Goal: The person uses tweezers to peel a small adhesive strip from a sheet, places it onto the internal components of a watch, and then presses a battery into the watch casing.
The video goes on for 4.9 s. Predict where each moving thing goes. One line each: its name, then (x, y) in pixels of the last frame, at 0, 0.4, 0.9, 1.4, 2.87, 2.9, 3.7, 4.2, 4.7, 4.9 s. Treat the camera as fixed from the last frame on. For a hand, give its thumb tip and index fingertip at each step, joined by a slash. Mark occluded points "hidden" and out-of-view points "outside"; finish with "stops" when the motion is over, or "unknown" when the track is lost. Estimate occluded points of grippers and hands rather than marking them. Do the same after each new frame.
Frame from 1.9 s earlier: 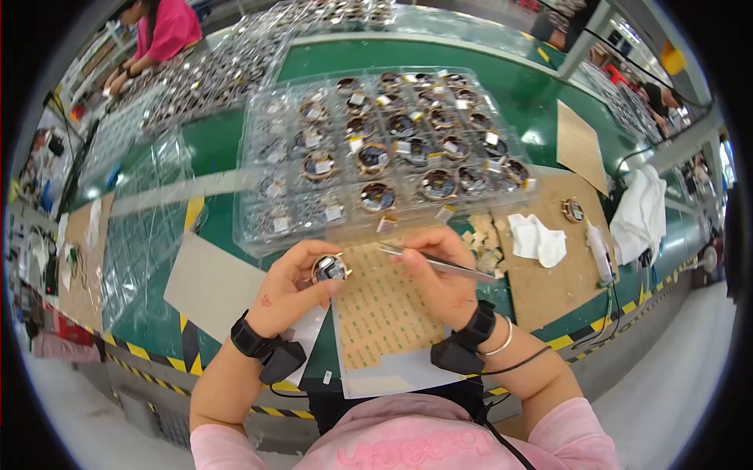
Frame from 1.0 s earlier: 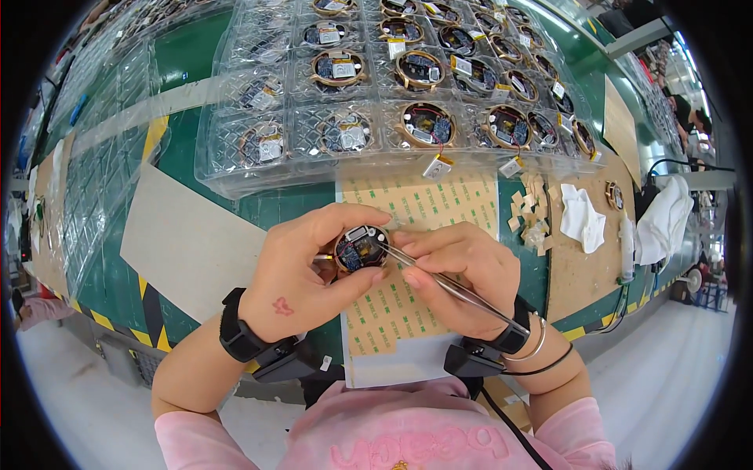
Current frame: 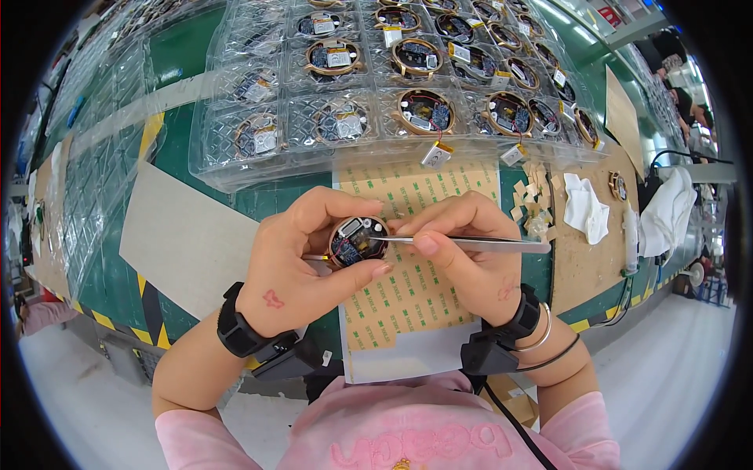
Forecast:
open gold watch casing: (359, 242) (357, 240) (359, 247) (356, 243) (360, 248) (360, 247) (366, 260) (366, 250) (360, 260) (358, 262)
metal tweezers: (461, 243) (456, 265) (458, 236) (456, 260) (463, 281) (463, 281) (469, 264) (477, 265) (457, 291) (452, 303)
left hand: (379, 272)/(372, 208) (380, 273)/(368, 206) (379, 275)/(376, 212) (378, 271)/(372, 209) (378, 283)/(375, 212) (378, 282)/(375, 211) (377, 291)/(387, 227) (378, 282)/(381, 217) (384, 283)/(387, 223) (381, 286)/(385, 231)
right hand: (415, 246)/(425, 235) (406, 257)/(419, 245) (414, 240)/(425, 235) (407, 258)/(419, 246) (411, 280)/(433, 263) (410, 280)/(433, 263) (428, 275)/(440, 263) (439, 280)/(455, 258) (406, 290)/(426, 277) (404, 299)/(422, 284)

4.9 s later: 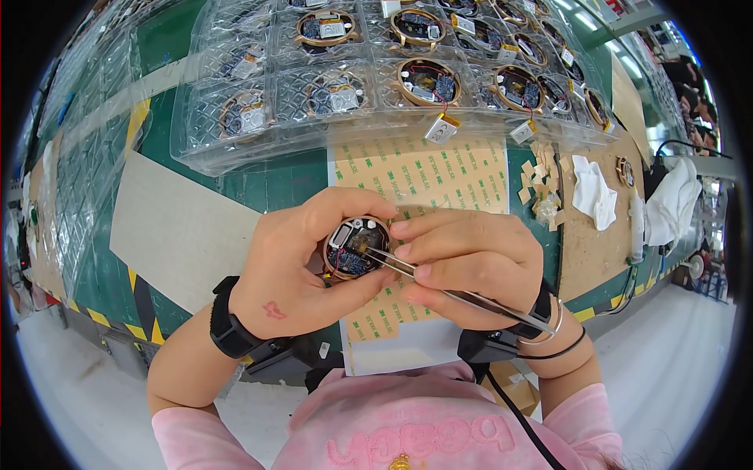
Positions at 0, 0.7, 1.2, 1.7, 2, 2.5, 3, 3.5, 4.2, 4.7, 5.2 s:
open gold watch casing: (356, 248) (350, 245) (347, 243) (351, 247) (348, 246) (346, 249) (347, 249) (346, 252) (346, 250) (346, 249) (346, 234)
metal tweezers: (460, 293) (446, 311) (438, 318) (447, 312) (434, 318) (434, 320) (429, 319) (426, 322) (436, 316) (424, 320) (507, 297)
left hand: (381, 273)/(385, 213) (373, 275)/(371, 210) (375, 273)/(364, 207) (377, 278)/(369, 213) (376, 276)/(365, 211) (375, 277)/(365, 214) (376, 271)/(365, 212) (377, 274)/(362, 215) (376, 270)/(363, 213) (382, 267)/(362, 210) (382, 248)/(357, 193)
right hand: (406, 287)/(428, 272) (398, 295)/(412, 289) (394, 296)/(409, 294) (395, 299)/(414, 287) (397, 292)/(400, 294) (394, 299)/(402, 295) (389, 298)/(404, 298) (398, 295)/(397, 299) (390, 302)/(405, 290) (393, 292)/(399, 296) (440, 242)/(449, 227)

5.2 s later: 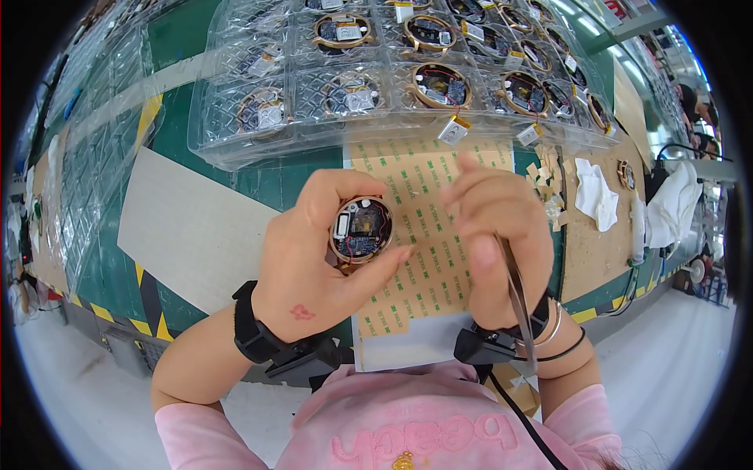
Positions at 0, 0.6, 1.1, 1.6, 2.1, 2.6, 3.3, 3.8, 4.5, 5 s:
open gold watch casing: (360, 229) (376, 253) (375, 260) (377, 262) (378, 262) (384, 245) (375, 233) (378, 238) (376, 234) (384, 243)
metal tweezers: (515, 288) (441, 295) (429, 300) (428, 296) (426, 293) (545, 206) (568, 198) (586, 205) (492, 287) (482, 266)
left hand: (394, 244)/(372, 190) (388, 262)/(401, 206) (401, 269)/(408, 217) (407, 272)/(408, 224) (402, 285)/(401, 241) (398, 284)/(406, 215) (388, 270)/(406, 204) (393, 273)/(412, 207) (390, 268)/(394, 197) (395, 272)/(412, 211)
right hand: (452, 237)/(462, 221) (397, 243)/(400, 232) (399, 250)/(415, 250) (409, 252)/(425, 254) (411, 245)/(425, 250) (504, 176)/(516, 176) (555, 192)/(562, 187) (572, 198)/(578, 190) (439, 286)/(453, 259) (437, 275)/(448, 252)

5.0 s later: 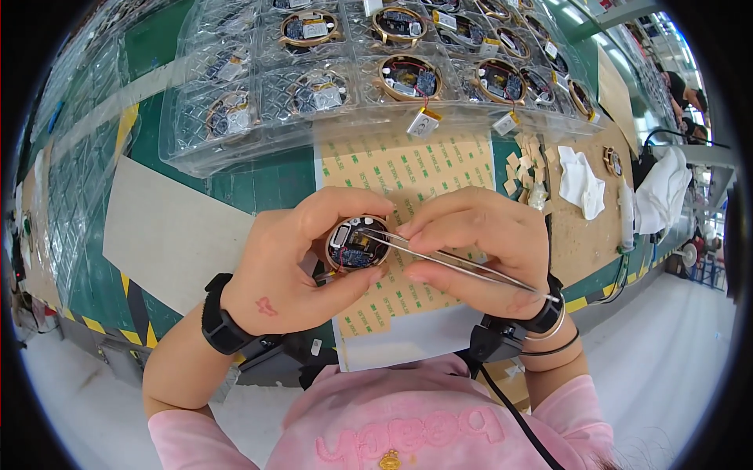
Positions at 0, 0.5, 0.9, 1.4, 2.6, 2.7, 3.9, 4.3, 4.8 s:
open gold watch casing: (358, 243) (365, 263) (363, 260) (356, 247) (354, 251) (355, 252) (351, 246) stops
metal tweezers: (459, 263) (475, 250) (475, 251) (470, 267) (465, 255) (466, 249) (463, 245) (456, 253) (464, 249)
left hand: (371, 272)/(384, 209) (375, 287)/(396, 233) (376, 289)/(391, 234) (373, 275)/(381, 216) (360, 271)/(381, 224) (360, 272)/(382, 225) (367, 265)/(378, 213) (362, 262)/(372, 211) (364, 262)/(373, 206)
right hand: (413, 275)/(422, 251) (430, 278)/(438, 257) (426, 274)/(436, 255) (421, 269)/(434, 252) (415, 259)/(423, 244) (414, 261)/(422, 247) (415, 251)/(425, 232) (410, 256)/(419, 250) (417, 247)/(428, 232)

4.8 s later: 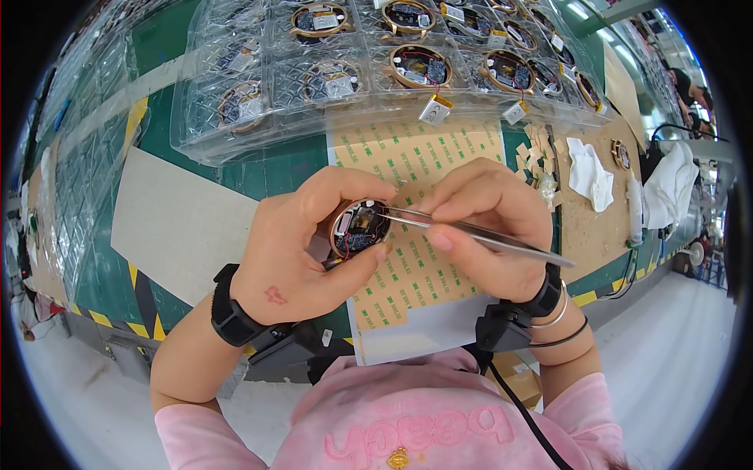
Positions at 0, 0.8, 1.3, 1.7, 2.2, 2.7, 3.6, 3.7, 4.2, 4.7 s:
open gold watch casing: (360, 228) (358, 233) (361, 236) (357, 227) (362, 233) (361, 246) (358, 264) (358, 264) (359, 250) (360, 242)
metal tweezers: (476, 234) (471, 225) (473, 220) (494, 220) (436, 297) (431, 274) (446, 294) (447, 292) (453, 263) (459, 226)
left hand: (375, 249)/(385, 192) (376, 251)/(384, 199) (378, 251)/(388, 201) (376, 251)/(379, 193) (383, 244)/(383, 191) (381, 248)/(392, 201) (394, 264)/(390, 219) (394, 263)/(390, 219) (385, 252)/(385, 206) (382, 246)/(386, 200)
right hand: (429, 233)/(441, 217) (433, 235)/(440, 222) (424, 232)/(436, 222) (455, 206)/(455, 203) (392, 229)/(392, 216) (389, 231)/(395, 230) (381, 257)/(395, 262) (380, 256)/(394, 261) (377, 255)/(381, 254) (380, 242)/(382, 241)

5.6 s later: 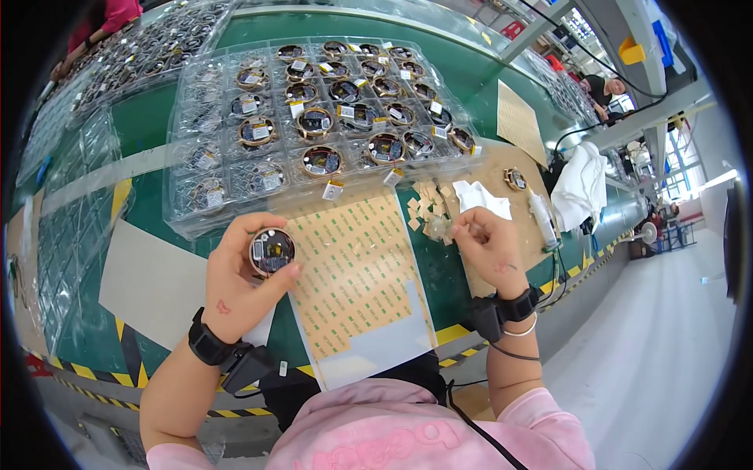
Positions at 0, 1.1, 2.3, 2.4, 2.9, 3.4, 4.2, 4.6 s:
open gold watch casing: (272, 250) (243, 218) (332, 312) (332, 311) (331, 310) (327, 297) (324, 304) (318, 301)
metal tweezers: (480, 235) (477, 243) (414, 325) (412, 327) (406, 329) (426, 280) (402, 278) (395, 310)
small tan adhesive square: hidden hidden (345, 349) (345, 349) (343, 349) (355, 313) (331, 304) (324, 299)
left hand: (297, 271)/(281, 225) (264, 238)/(257, 197) (342, 332)/(359, 286) (343, 333)/(361, 289) (344, 333)/(361, 285) (337, 327)/(344, 283) (332, 325)/(342, 285) (328, 325)/(329, 281)
right hand: (457, 229)/(460, 228) (475, 215)/(457, 228) (383, 341)/(388, 334) (380, 343)/(384, 336) (373, 343)/(377, 339) (394, 290)/(401, 296) (361, 292)/(369, 291) (353, 307)/(361, 299)

